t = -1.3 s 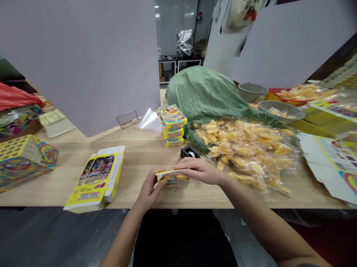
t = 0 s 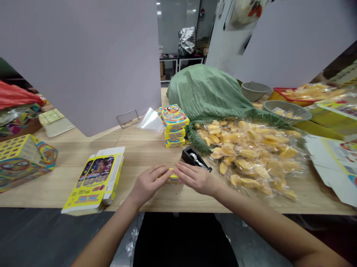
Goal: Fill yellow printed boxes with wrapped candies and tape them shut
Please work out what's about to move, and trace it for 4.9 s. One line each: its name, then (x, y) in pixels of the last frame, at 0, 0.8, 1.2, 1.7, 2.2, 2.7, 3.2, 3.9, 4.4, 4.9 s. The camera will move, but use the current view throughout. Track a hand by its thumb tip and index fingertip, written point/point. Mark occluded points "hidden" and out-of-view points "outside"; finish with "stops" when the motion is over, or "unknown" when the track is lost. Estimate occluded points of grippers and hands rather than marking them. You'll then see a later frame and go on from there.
yellow printed candy box: (173, 176) (172, 178) (171, 178) (178, 172) (178, 171) (182, 172) (179, 171) (174, 110) (177, 110) (177, 110)
yellow printed candy box: (93, 179) (93, 179) (93, 179) (93, 179) (93, 179) (93, 179) (93, 179) (93, 181) (166, 174) (172, 201)
left hand: (165, 179)/(174, 173) (165, 185)/(170, 173) (165, 186)/(169, 180) (171, 180)/(181, 169) (173, 178)/(180, 169) (173, 178)/(175, 176) (171, 178)/(178, 170) (111, 183)/(111, 171) (169, 193)/(157, 173) (178, 225)/(182, 182)
right hand: (181, 181)/(174, 172) (185, 180)/(173, 172) (187, 181)/(178, 178) (209, 162)/(207, 166) (212, 172)/(210, 178) (186, 174)/(190, 158) (185, 176)/(191, 163) (187, 109)/(194, 111) (184, 170)/(180, 162) (179, 196)/(190, 187)

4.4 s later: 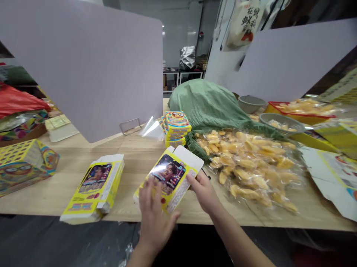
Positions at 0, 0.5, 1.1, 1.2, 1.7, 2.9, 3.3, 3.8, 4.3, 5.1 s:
yellow printed candy box: (167, 180) (173, 206) (192, 213) (190, 219) (185, 223) (184, 223) (185, 227) (184, 187) (185, 185) (184, 183)
left hand: (169, 200)/(158, 179) (179, 231)/(183, 190) (183, 197)/(168, 173) (182, 194)/(175, 173) (180, 194)/(173, 180) (179, 194)/(183, 182) (178, 194)/(178, 187) (177, 193)/(180, 187) (176, 185)/(179, 180) (177, 189)/(184, 177)
right hand: (185, 177)/(181, 170) (179, 203)/(191, 194) (201, 185)/(202, 179) (200, 187)/(201, 189) (203, 184)/(192, 178) (197, 190)/(186, 180) (203, 197)/(197, 193) (205, 172)/(206, 175) (212, 181)/(210, 184) (190, 183)/(198, 167)

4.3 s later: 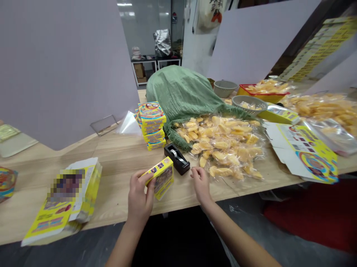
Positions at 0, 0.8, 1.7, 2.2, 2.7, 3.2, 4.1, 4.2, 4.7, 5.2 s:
yellow printed candy box: (161, 178) (162, 176) (150, 188) stops
wrapped yellow candy: hidden (215, 172) (216, 170) (200, 183) (196, 185) (192, 187) (187, 191) hidden hidden hidden
wrapped yellow candy: hidden hidden hidden (225, 169) (213, 161) (202, 168) (185, 181) (182, 179) (175, 188) hidden
left hand: (152, 180)/(154, 174) (153, 183)/(160, 170) (204, 188)/(203, 179) (192, 185)/(199, 182) (208, 182)/(203, 158) unknown
right hand: (190, 167)/(189, 171) (166, 175)/(175, 157) (229, 171)/(222, 165) (227, 173)/(227, 171) (218, 158)/(208, 160) (213, 166)/(213, 164) (193, 183)/(187, 173) (187, 182)/(180, 173) (177, 194)/(172, 182) (174, 186)/(168, 182)

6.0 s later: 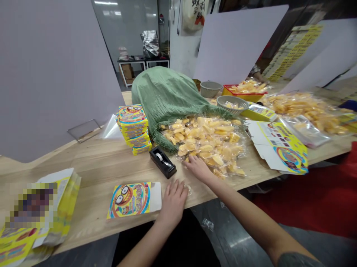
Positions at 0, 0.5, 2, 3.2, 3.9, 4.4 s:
yellow printed candy box: (131, 200) (131, 200) (127, 201) (147, 214) (145, 216) (132, 203)
wrapped yellow candy: (184, 190) (171, 194) hidden hidden hidden hidden
left hand: (184, 197)/(189, 188) (168, 205)/(175, 194) (144, 209)/(142, 184) (142, 195)/(133, 180) (137, 197)/(138, 185) (123, 204)/(121, 199)
right hand: (191, 165)/(184, 163) (191, 168)/(188, 165) (139, 197)/(139, 196) (149, 192)/(143, 182) (157, 193)/(149, 180) (148, 199)/(138, 193)

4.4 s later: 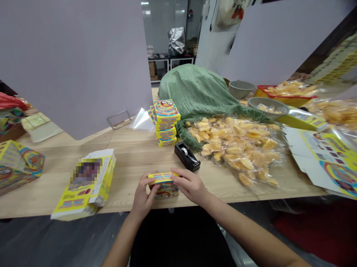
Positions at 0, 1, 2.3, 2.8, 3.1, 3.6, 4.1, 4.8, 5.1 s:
yellow printed candy box: (164, 185) (174, 174) (166, 178) (160, 103) stops
yellow printed candy box: (83, 182) (83, 182) (83, 182) (79, 188) (86, 171) (171, 182) (172, 201) (175, 208) (172, 204)
left hand: (156, 186)/(155, 180) (167, 179)/(173, 169) (163, 182)/(158, 165) (99, 188)/(104, 174) (107, 193)/(109, 179) (165, 188)/(166, 186) (169, 214)/(175, 177) (165, 183)/(163, 175) (166, 181)/(159, 169)
right hand: (179, 185)/(171, 178) (201, 167)/(199, 172) (173, 180)/(166, 167) (174, 100)/(180, 104) (171, 124)/(175, 118) (197, 167)/(203, 159) (180, 190)/(188, 178) (187, 184)/(191, 188) (186, 178)/(175, 170)

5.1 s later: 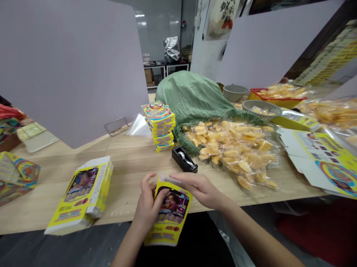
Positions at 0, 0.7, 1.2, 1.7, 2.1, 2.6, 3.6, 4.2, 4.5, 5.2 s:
yellow printed candy box: (170, 212) (169, 214) (173, 206) (169, 180) (169, 178) (171, 181) (163, 191) (160, 193) stops
wrapped yellow candy: hidden hidden hidden (245, 182) (245, 182) (245, 182) (245, 182) (247, 180) (219, 181) (196, 184)
left hand: (164, 187)/(156, 176) (164, 189)/(160, 172) (164, 188)/(166, 180) (163, 183)/(163, 178) (160, 180)/(162, 174) (166, 185)/(169, 179) (156, 197)/(159, 185) (211, 192)/(213, 173) (215, 182)/(224, 174) (199, 186)/(201, 180)
right hand: (183, 184)/(172, 176) (179, 186)/(166, 179) (190, 184)/(185, 177) (190, 160)/(192, 164) (197, 166)/(196, 172) (178, 177)/(179, 159) (170, 209)/(167, 203) (254, 173)/(248, 166) (227, 188)/(223, 174) (208, 190)/(208, 171)

